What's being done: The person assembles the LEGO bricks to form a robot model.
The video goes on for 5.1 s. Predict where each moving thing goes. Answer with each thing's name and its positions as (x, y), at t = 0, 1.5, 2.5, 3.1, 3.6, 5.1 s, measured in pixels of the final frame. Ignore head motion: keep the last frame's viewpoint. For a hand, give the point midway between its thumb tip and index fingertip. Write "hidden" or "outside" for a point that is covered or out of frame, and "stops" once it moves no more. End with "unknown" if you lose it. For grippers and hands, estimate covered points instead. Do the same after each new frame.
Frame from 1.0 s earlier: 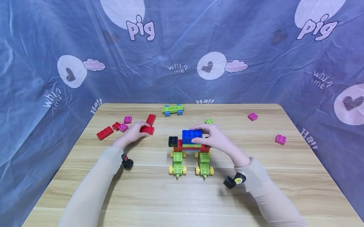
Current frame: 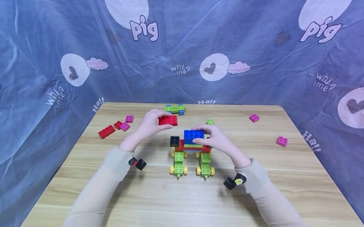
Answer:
red 2x4 brick: (168, 120) (184, 132) stops
left hand: (175, 121) (192, 132) (194, 132) (193, 133) (194, 132) (188, 129)

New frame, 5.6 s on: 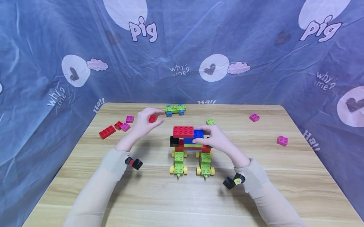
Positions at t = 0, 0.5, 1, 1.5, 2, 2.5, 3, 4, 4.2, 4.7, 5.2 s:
red 2x4 brick: (153, 119) (153, 119) (152, 120) (152, 120) (152, 120) (152, 120) (153, 120) (174, 106) (181, 108) (194, 115) (200, 122)
left hand: (167, 116) (157, 116) (157, 118) (157, 120) (156, 120) (156, 120) (155, 121) (176, 106) (183, 107) (198, 116) (203, 123)
right hand: (196, 136) (196, 136) (196, 136) (196, 137) (196, 137) (196, 136) (196, 136) (203, 125) (206, 119) (207, 114) (206, 121)

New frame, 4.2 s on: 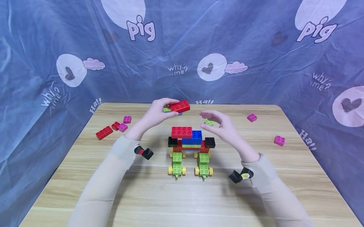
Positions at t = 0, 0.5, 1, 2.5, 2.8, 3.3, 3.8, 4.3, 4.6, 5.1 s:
red 2x4 brick: (180, 107) (194, 115) (200, 122) (203, 130) stops
left hand: (182, 107) (197, 115) (202, 123) (199, 129) (199, 130) (199, 130) (199, 130) stops
right hand: (205, 119) (206, 114) (205, 121) (206, 130) (205, 131) (205, 131) (201, 131) stops

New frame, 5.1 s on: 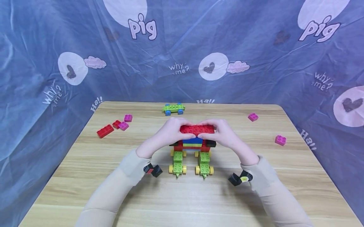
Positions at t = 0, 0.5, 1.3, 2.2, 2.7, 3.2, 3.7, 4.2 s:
left hand: (198, 132) (199, 132) (199, 132) (198, 133) (189, 129) (168, 129) (140, 125) (120, 123)

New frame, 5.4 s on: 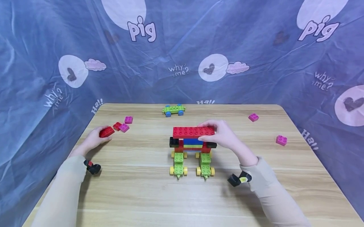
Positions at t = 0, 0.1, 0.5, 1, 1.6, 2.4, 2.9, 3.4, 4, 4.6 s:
red 2x4 brick: (106, 132) (107, 132) (106, 131) (103, 128) (122, 118) (168, 109) (185, 118) (191, 125) (194, 128) (195, 128)
left hand: (110, 132) (110, 132) (109, 131) (105, 127) (125, 116) (174, 107) (192, 117) (199, 125) (201, 128) (200, 128)

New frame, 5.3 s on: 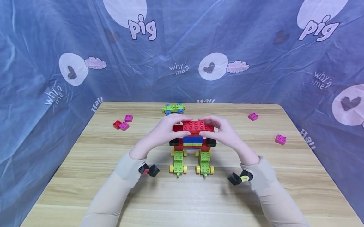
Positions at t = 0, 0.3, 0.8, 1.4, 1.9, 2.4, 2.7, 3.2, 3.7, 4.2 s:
left hand: (195, 127) (193, 126) (193, 126) (193, 127) (192, 129) (190, 134) stops
right hand: (204, 127) (202, 127) (202, 127) (202, 126) (196, 127) stops

